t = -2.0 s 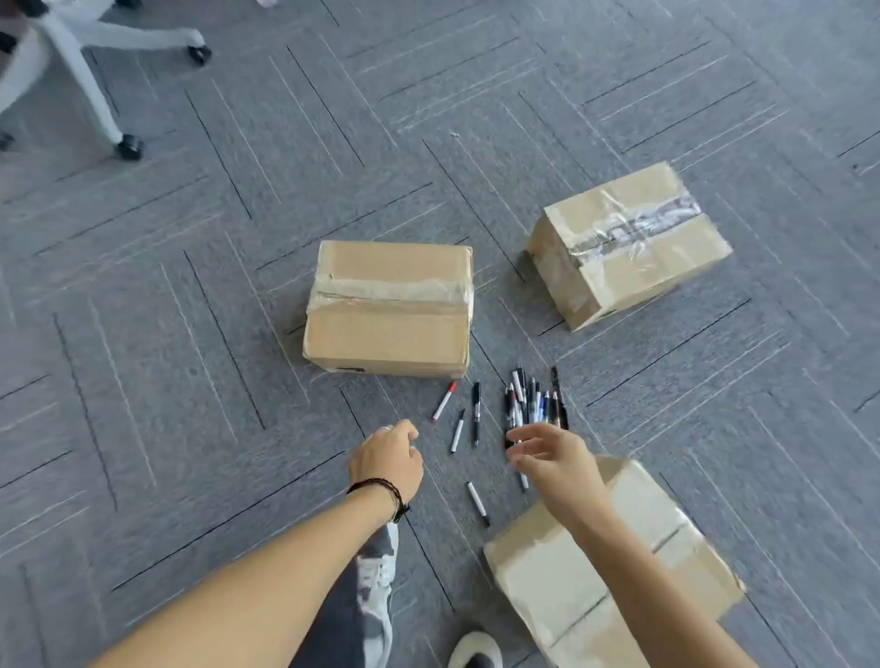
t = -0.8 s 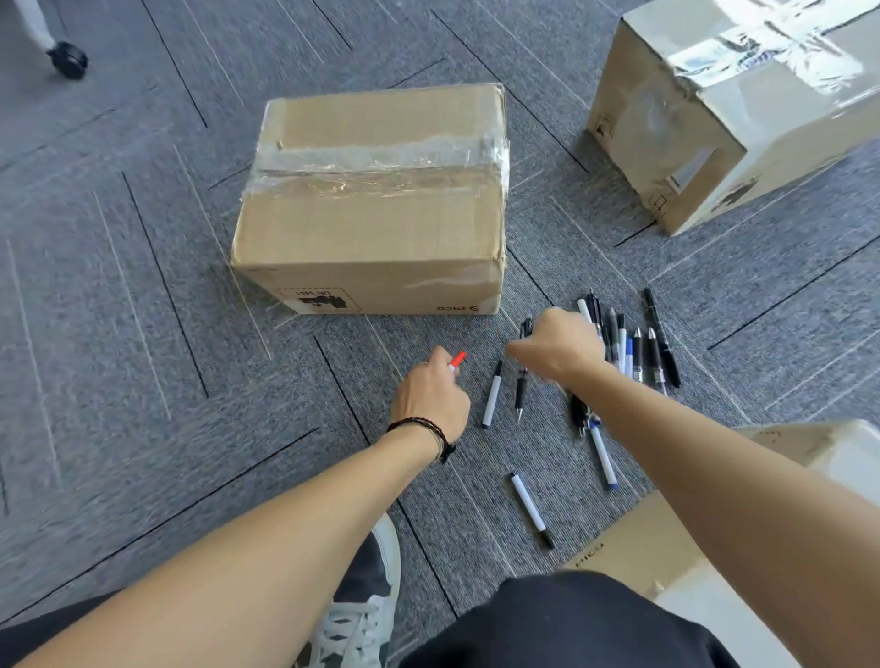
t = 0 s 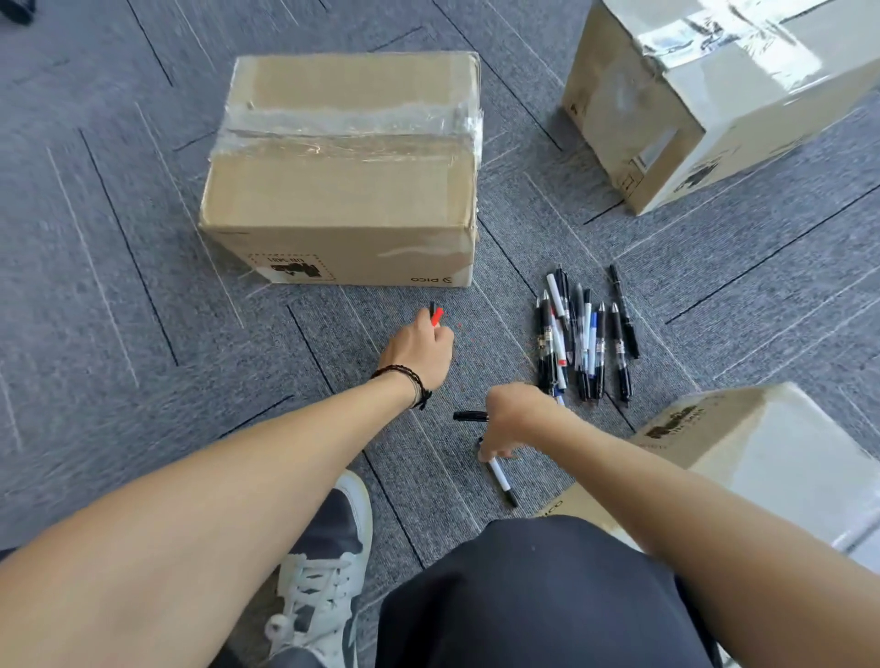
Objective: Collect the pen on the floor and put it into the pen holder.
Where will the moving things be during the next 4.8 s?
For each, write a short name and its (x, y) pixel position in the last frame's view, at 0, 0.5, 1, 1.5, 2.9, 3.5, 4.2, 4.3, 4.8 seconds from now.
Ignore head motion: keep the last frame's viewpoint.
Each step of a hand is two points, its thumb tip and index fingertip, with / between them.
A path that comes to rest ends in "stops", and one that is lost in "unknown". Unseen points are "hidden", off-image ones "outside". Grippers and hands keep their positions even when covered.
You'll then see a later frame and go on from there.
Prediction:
bunch of pens with red-capped marker: (435, 322) (457, 308) (538, 330) (498, 305) (472, 317) (536, 399) (475, 326) (464, 324) (497, 326)
bunch of mostly black pens: (484, 417) (530, 370) (645, 315) (573, 271) (542, 341) (623, 292) (581, 296) (566, 295) (603, 287)
left hand: (437, 324)/(431, 334) (472, 325)/(463, 333) (560, 338)/(530, 351) (501, 329)/(513, 334) (481, 328)/(476, 341) (537, 439)/(530, 420) (488, 336)/(477, 350) (478, 338)/(468, 344) (520, 346)/(502, 346)
right hand: (484, 457)/(504, 449) (534, 384)/(538, 401) (623, 336)/(617, 351) (577, 295)/(579, 298) (554, 360)/(559, 361) (612, 314)/(624, 318) (572, 319)/(582, 329) (559, 312)/(573, 325) (596, 307)/(603, 316)

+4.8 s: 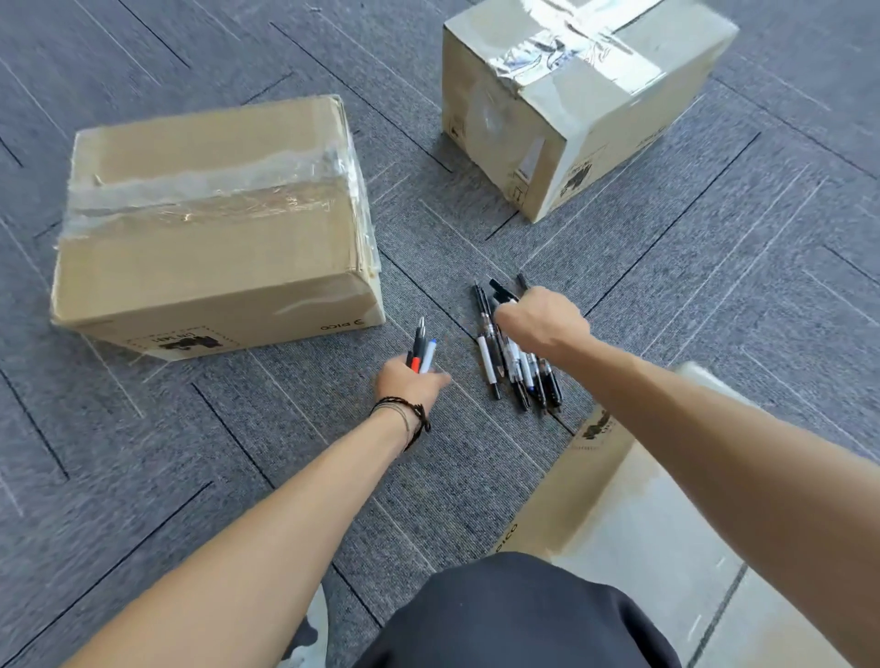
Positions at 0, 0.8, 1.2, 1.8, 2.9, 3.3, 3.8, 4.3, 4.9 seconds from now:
bunch of pens with red-capped marker: (418, 361) (495, 346) (429, 352) (467, 312) (452, 337) (498, 326) (451, 339) (456, 331) (491, 330)
bunch of mostly black pens: (513, 300) (575, 288) (552, 280) (593, 299) (549, 301) (597, 301) (563, 331) (539, 332) (589, 329)
left hand: (450, 374)/(431, 378) (498, 353)/(481, 359) (457, 350)/(447, 354) (484, 321)/(465, 331) (481, 336)/(462, 351) (516, 340)/(489, 347) (477, 325)/(470, 338) (489, 348)/(464, 345) (507, 342)/(487, 347)
right hand: (510, 322)/(518, 330) (569, 312)/(572, 323) (561, 303)/(560, 309) (585, 298)/(593, 311) (546, 324)/(556, 323) (583, 320)/(584, 318) (552, 336)/(558, 340) (540, 349)/(549, 350) (563, 340)/(569, 342)

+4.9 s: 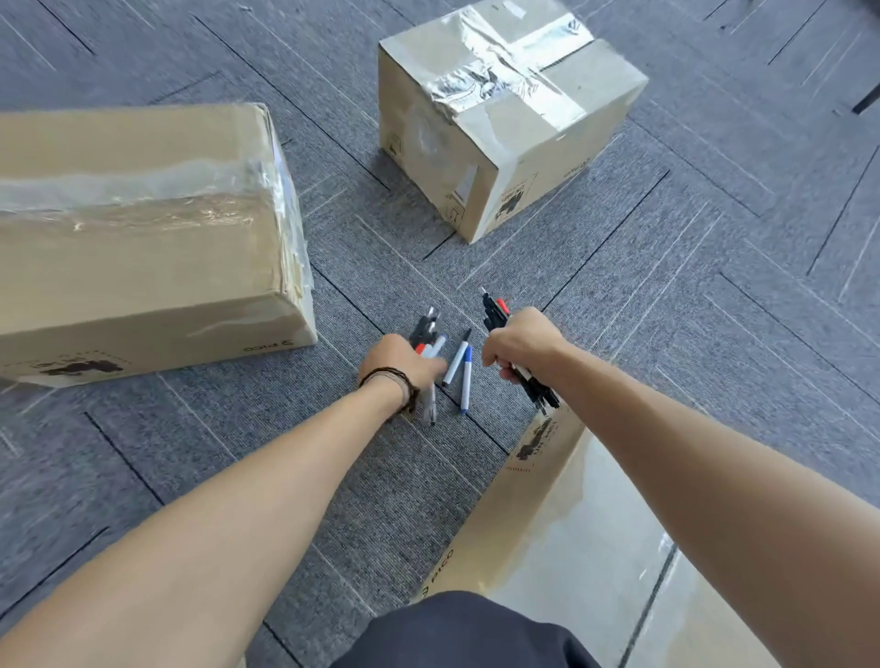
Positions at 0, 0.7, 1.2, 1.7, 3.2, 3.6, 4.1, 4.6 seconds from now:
bunch of pens with red-capped marker: (424, 351) (399, 351) (461, 342) (427, 351) hidden hidden hidden hidden
bunch of mostly black pens: (517, 351) (514, 347) (536, 343) (511, 363) hidden hidden hidden hidden
left hand: (439, 363)/(420, 368) (429, 353)/(418, 353) (466, 360)/(446, 357) (465, 340)/(458, 356) unknown
right hand: (493, 361)/(499, 364) (493, 343)/(491, 352) (520, 341)/(517, 345) (478, 369)/(476, 370) unknown

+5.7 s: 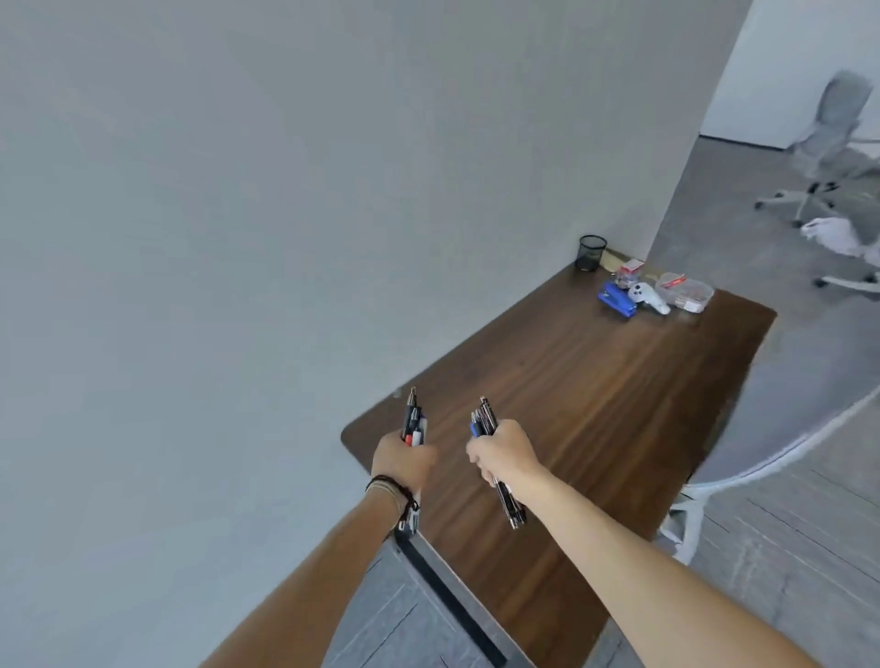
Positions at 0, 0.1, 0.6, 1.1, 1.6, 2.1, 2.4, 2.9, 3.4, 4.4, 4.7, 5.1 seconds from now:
bunch of pens with red-capped marker: (414, 448) (423, 429) (437, 393) (440, 393) (450, 395) (500, 387) (515, 398) (509, 408) (504, 434) (492, 434) stops
bunch of mostly black pens: (496, 460) (500, 441) (520, 398) (511, 411) (497, 430) (501, 442) stops
white marker with black cap: hidden hidden hidden hidden hidden hidden hidden hidden hidden (447, 422) (452, 426) (471, 407)
left hand: (429, 457)/(422, 455) (439, 436)/(432, 435) (455, 393)/(448, 389) (456, 396)/(452, 388) (466, 399)/(459, 392) (512, 384)/(513, 394) (530, 401)/(525, 409) (522, 406)/(520, 403) (497, 383)/(511, 408) (439, 402)/(446, 406) (455, 429)/(446, 426) (469, 410)/(466, 418)
right hand: (473, 459)/(481, 452) (477, 435)/(482, 431) (507, 368)/(512, 382) (495, 401)/(499, 407) (513, 399)/(500, 408) (536, 451)/(532, 431) (532, 460)/(527, 441) (525, 454)/(520, 441) (522, 448)/(520, 442) (501, 388)/(488, 376) (495, 391)/(482, 379) (526, 402)/(515, 387)

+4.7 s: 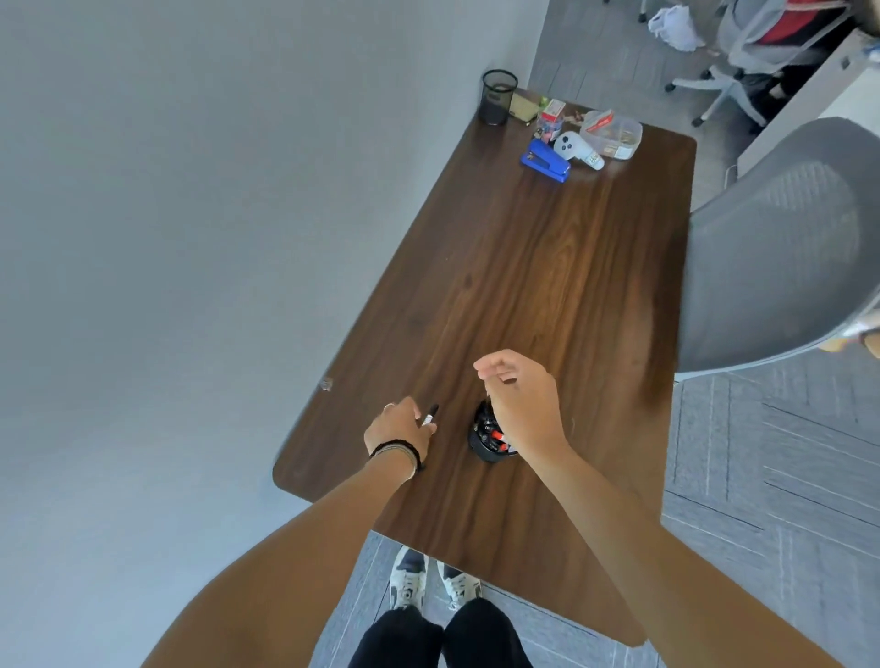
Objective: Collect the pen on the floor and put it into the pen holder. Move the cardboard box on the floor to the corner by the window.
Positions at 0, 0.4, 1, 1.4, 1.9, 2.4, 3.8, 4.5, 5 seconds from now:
white marker with black cap: (428, 419) (446, 388) (528, 395) hidden hidden hidden hidden hidden hidden
left hand: (432, 420)/(417, 418) (444, 391)/(442, 401) (531, 385)/(531, 371) (539, 398)/(528, 398) (611, 341)/(621, 344) outside unknown
right hand: (496, 379)/(474, 369) (541, 380)/(522, 365) (573, 373)/(553, 361) (577, 373)/(558, 366) (647, 364)/(628, 353) outside unknown

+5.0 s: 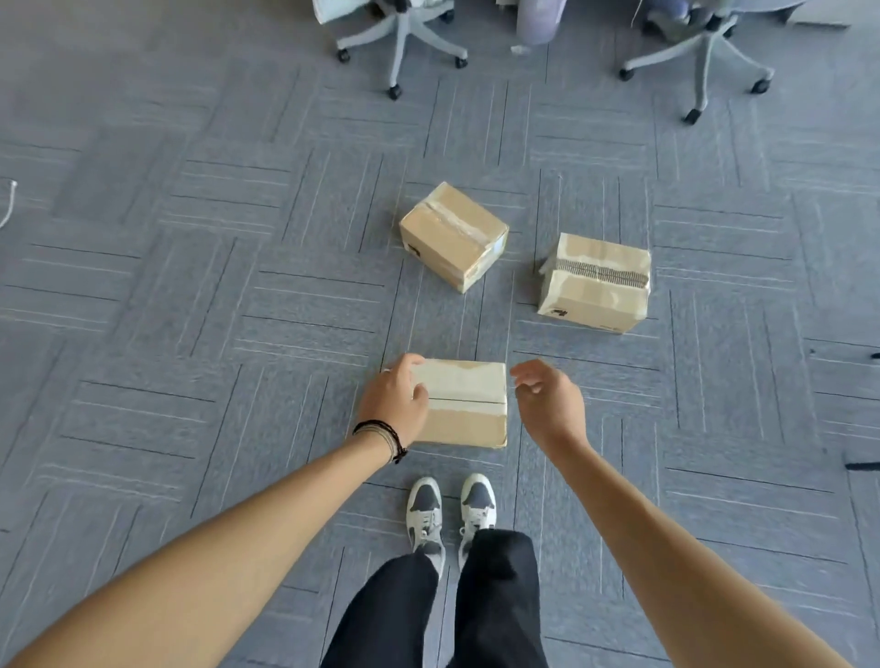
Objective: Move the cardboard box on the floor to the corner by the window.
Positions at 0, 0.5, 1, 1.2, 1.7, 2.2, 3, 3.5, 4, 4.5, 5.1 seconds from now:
cardboard box with pale top and dark seam: (457, 402) (457, 402) (457, 405) (456, 399) (500, 348) (645, 352) outside outside hidden hidden hidden
left hand: (419, 386)/(423, 365) (433, 404)/(417, 378) (442, 404)/(419, 373) (442, 402)/(416, 368) (479, 347)/(453, 288) (619, 330)/(605, 244) outside unknown
right hand: (528, 392)/(510, 377) (480, 409)/(493, 382) (472, 410)/(490, 376) (475, 406)/(493, 370) (534, 363)/(567, 315) (721, 396)/(813, 342) unknown

